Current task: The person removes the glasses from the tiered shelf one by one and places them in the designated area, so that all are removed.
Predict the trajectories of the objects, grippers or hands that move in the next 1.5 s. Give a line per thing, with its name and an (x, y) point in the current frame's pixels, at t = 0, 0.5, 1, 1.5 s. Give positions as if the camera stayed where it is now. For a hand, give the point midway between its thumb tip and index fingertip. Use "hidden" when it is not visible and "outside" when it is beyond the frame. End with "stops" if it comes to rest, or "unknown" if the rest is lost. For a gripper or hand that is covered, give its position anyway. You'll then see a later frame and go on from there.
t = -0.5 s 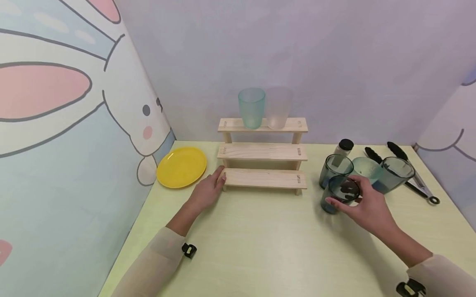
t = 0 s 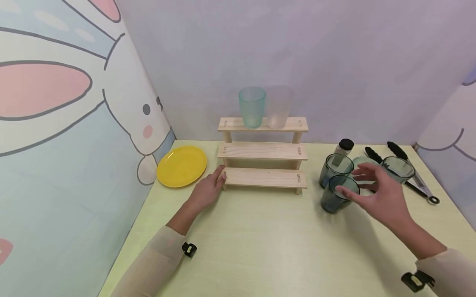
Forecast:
right hand: (352, 180) (348, 143) (328, 118) (308, 103)

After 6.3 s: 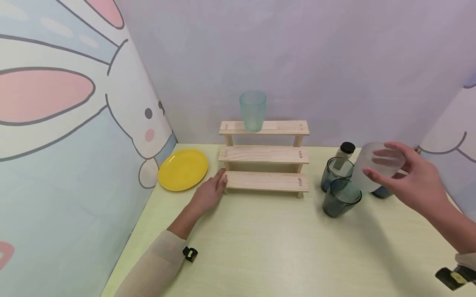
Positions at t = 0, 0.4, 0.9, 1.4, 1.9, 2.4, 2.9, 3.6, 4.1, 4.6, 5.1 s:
frosted white glass: (376, 167) (386, 172) (386, 179) (385, 185) (380, 193) (374, 199) (372, 198) (364, 202) stops
right hand: (380, 159) (389, 163) (390, 172) (386, 181) (382, 190) (379, 196) (378, 198) (382, 181) (361, 148) (333, 129) (307, 117)

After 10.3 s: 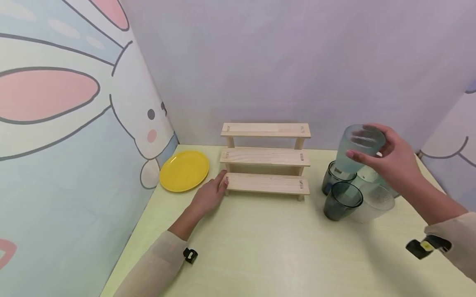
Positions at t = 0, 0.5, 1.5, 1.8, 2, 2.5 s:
frosted teal glass: (358, 148) (382, 166) (422, 181) (424, 183) (422, 188) (412, 203)
right hand: (362, 141) (388, 156) (432, 173) (433, 175) (431, 180) (422, 195)

